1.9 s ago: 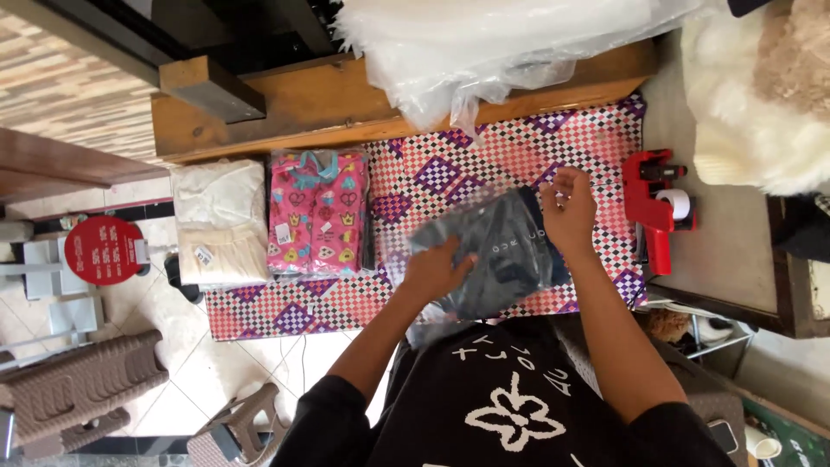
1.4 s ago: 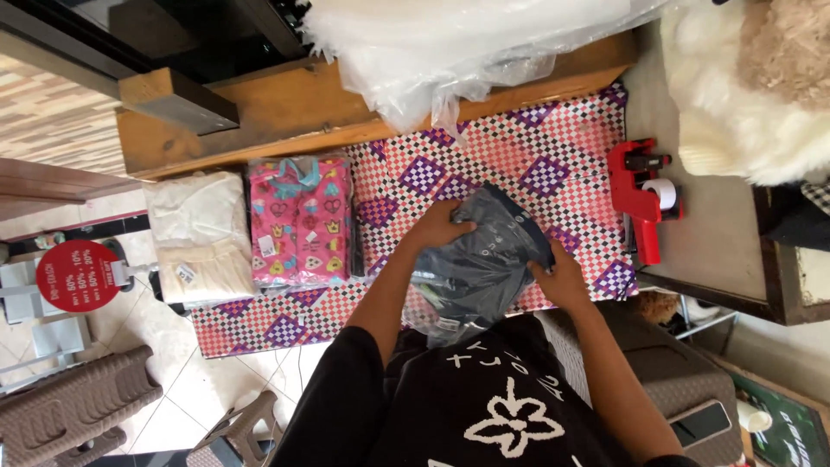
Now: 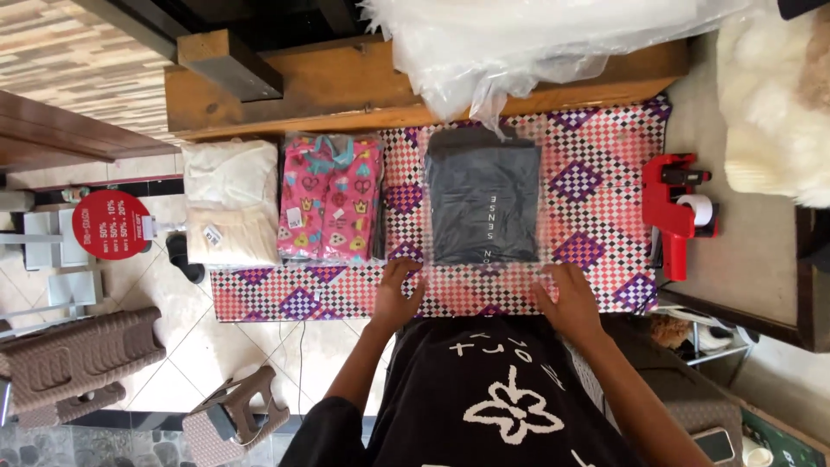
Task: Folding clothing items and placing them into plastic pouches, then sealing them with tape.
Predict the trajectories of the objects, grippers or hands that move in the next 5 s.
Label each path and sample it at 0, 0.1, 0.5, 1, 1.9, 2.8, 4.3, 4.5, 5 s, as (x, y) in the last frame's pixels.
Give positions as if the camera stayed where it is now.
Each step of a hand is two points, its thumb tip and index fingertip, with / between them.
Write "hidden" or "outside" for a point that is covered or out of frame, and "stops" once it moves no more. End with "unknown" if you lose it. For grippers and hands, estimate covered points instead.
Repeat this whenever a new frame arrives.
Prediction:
navy folded shirt: (482, 198) (482, 198) (482, 195) (478, 200) (477, 207) (478, 209) (513, 228) stops
clear plastic pouch: (482, 221) (482, 221) (482, 215) (479, 225) (478, 230) (474, 233) (448, 209) (374, 206) (385, 200)
left hand: (423, 282)/(421, 268) (446, 280)/(431, 252) (438, 255)/(432, 244) (430, 284)/(423, 258) (423, 283)/(425, 277) (410, 265)/(396, 244) (371, 184)/(373, 181) (315, 188)/(311, 182) (558, 276)/(566, 254)
right hand: (536, 287)/(544, 270) (528, 278)/(536, 252) (526, 256)/(537, 244) (534, 285)/(540, 261) (535, 281)/(532, 273) (504, 291)/(505, 287) (565, 238)/(576, 237) (570, 248)/(585, 246) (634, 249)/(680, 244)

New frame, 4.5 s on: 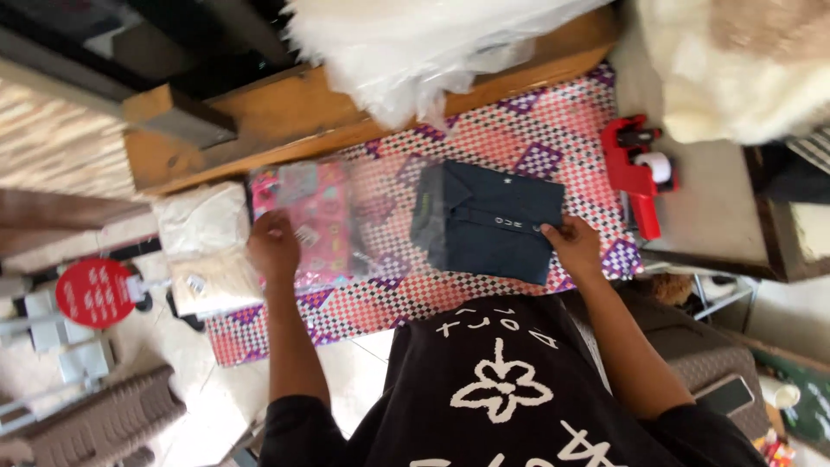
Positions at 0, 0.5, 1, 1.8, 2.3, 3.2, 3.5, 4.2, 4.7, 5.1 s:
navy folded shirt: (490, 222) (485, 218) (485, 218) (485, 218) (485, 218) (485, 218) (485, 218) (499, 237) (501, 232) (498, 230)
red price label gun: (635, 171) (628, 168) (598, 202) (497, 263) (534, 262) (621, 168) (618, 175) stops
left hand: (283, 218)/(278, 213) (532, 256)/(536, 233) (615, 215)/(582, 180) (463, 273)/(439, 218) (463, 269)/(452, 220) (570, 225)/(574, 203) (481, 249)/(483, 239) (470, 240)/(448, 227) (454, 214)/(434, 199) (446, 198)/(445, 198)
right hand: (543, 226)/(558, 221) (605, 214)/(648, 200) (591, 250)/(620, 233) (509, 293)/(524, 283) (544, 297)/(558, 278) (600, 211)/(614, 218) (584, 246)/(602, 237) (511, 251)/(538, 221) (554, 193)/(556, 203) (537, 181)/(541, 178)

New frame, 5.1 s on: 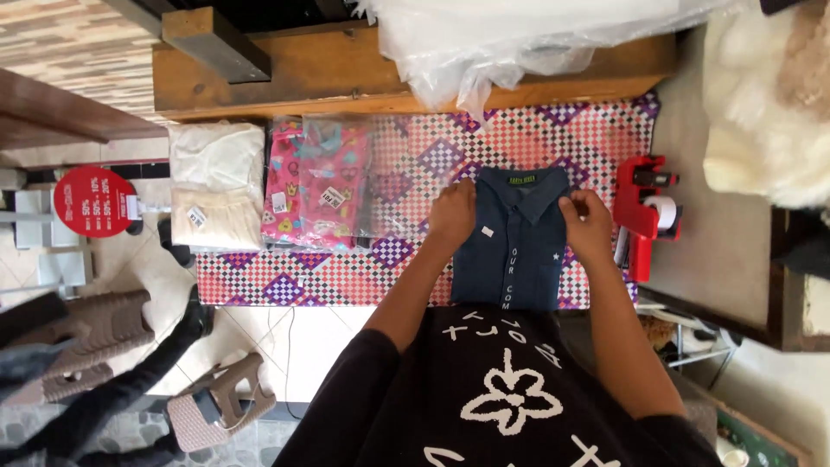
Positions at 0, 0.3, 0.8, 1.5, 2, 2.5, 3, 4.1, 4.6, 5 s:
navy folded shirt: (512, 237) (510, 230) (518, 237) (540, 206) (539, 207) (550, 213) (532, 224) (540, 220) (538, 224) (533, 225)
left hand: (470, 194)/(469, 193) (456, 193)/(452, 186) (495, 213)/(478, 192) (484, 218)/(479, 201) (490, 209)/(482, 216) (512, 163)/(513, 170) (488, 243)/(476, 260) (540, 223)/(549, 191) (526, 218)/(529, 187) (493, 246)/(474, 218)
right hand: (563, 198)/(568, 197) (559, 195)/(570, 185) (539, 208)/(550, 203) (575, 262)/(589, 249) (577, 240)/(581, 247) (626, 183)/(622, 194) (563, 262)/(569, 276) (547, 212)/(573, 185) (545, 219)/(572, 187) (556, 269)/(585, 244)

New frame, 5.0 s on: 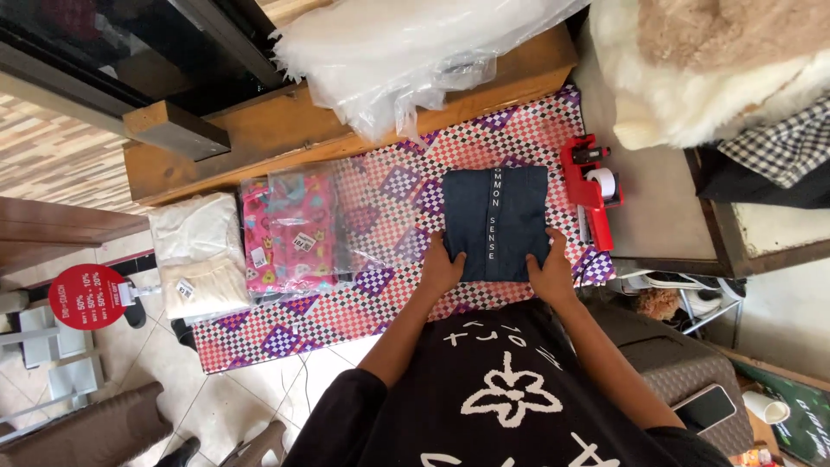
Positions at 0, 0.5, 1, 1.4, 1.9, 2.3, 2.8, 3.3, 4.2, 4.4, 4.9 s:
left hand: (465, 252)/(442, 231) (473, 261)/(445, 224) (463, 242)/(453, 239) (457, 194)/(444, 191) (461, 192)/(458, 191) (457, 195)/(439, 184) (452, 214)/(448, 214) (493, 253)/(505, 219) (472, 216)/(479, 214) (475, 222)/(478, 214) (421, 220)/(420, 216)
right hand: (527, 259)/(547, 229) (524, 292)/(522, 250) (543, 249)/(549, 230) (540, 200)/(552, 194) (549, 209)/(550, 207) (550, 218)/(557, 220) (545, 240)/(558, 236) (517, 219)/(531, 179) (466, 242)/(522, 197) (482, 231)/(515, 195) (476, 239)/(502, 203)

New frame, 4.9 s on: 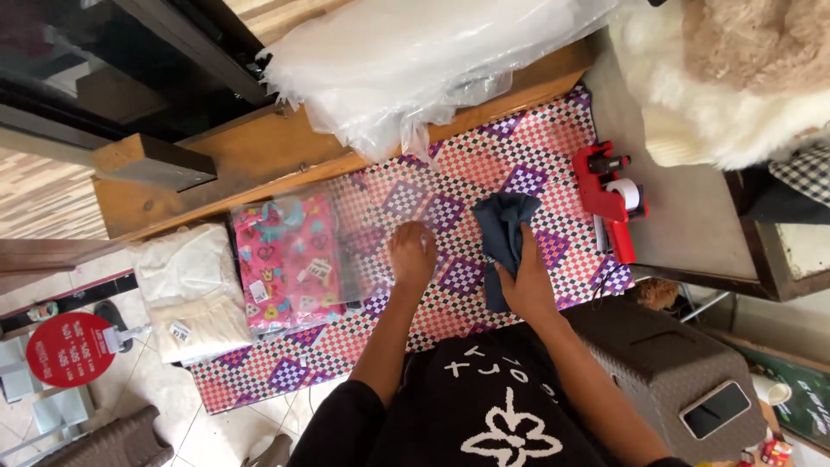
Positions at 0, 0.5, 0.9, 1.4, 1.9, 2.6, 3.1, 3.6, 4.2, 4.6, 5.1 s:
navy folded shirt: (504, 244) (536, 271) (491, 267) (483, 276) (463, 292) (466, 287) (467, 284) (466, 288) (472, 292) (467, 296) (455, 287)
clear plastic pouch: (354, 236) (408, 252) (412, 244) (411, 237) (414, 229) (417, 219) (418, 219) (417, 225) (411, 228) stops
left hand: (430, 237)/(429, 234) (441, 255)/(440, 257) (464, 277)/(463, 277) (447, 290)/(441, 293) (424, 287)/(386, 272) (426, 271)/(393, 253) (428, 274)/(399, 263) (428, 282)/(388, 270) (488, 235)/(487, 230) (489, 242)/(486, 240) (414, 273)/(378, 262)
right hand: (498, 263)/(522, 224) (533, 291)/(542, 241) (506, 291)/(487, 250) (504, 274)/(514, 245) (497, 278)/(529, 233) (500, 247)/(520, 223) (515, 239)/(515, 232) (499, 239)/(521, 229) (503, 262)/(497, 247) (491, 256)/(485, 247) (495, 244)/(494, 231)

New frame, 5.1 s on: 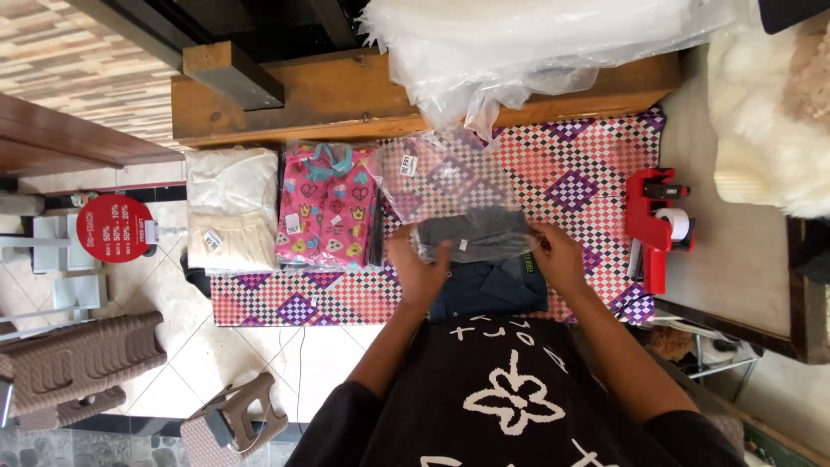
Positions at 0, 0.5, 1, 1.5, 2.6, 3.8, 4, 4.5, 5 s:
navy folded shirt: (482, 263) (491, 270) (495, 252) (494, 233) (494, 229) (494, 254) (495, 255) (491, 267) (492, 221)
clear plastic pouch: (451, 197) (482, 206) (496, 201) (494, 185) (489, 179) (498, 201) (499, 209) (498, 228) (491, 190)
left hand: (444, 243)/(414, 222) (463, 252)/(436, 234) (457, 248)/(435, 226) (444, 231)/(442, 222) (442, 235)/(449, 226) (440, 258)/(440, 257) (436, 266)/(437, 265) (434, 306)/(433, 290) (442, 253)/(434, 252)
right hand: (528, 238)/(531, 225) (556, 282)/(549, 271) (556, 261)/(561, 265) (490, 264)/(478, 250) (484, 255)/(481, 221) (557, 268)/(556, 260) (556, 278)/(556, 277) (543, 320)/(541, 305) (548, 252)/(549, 250)

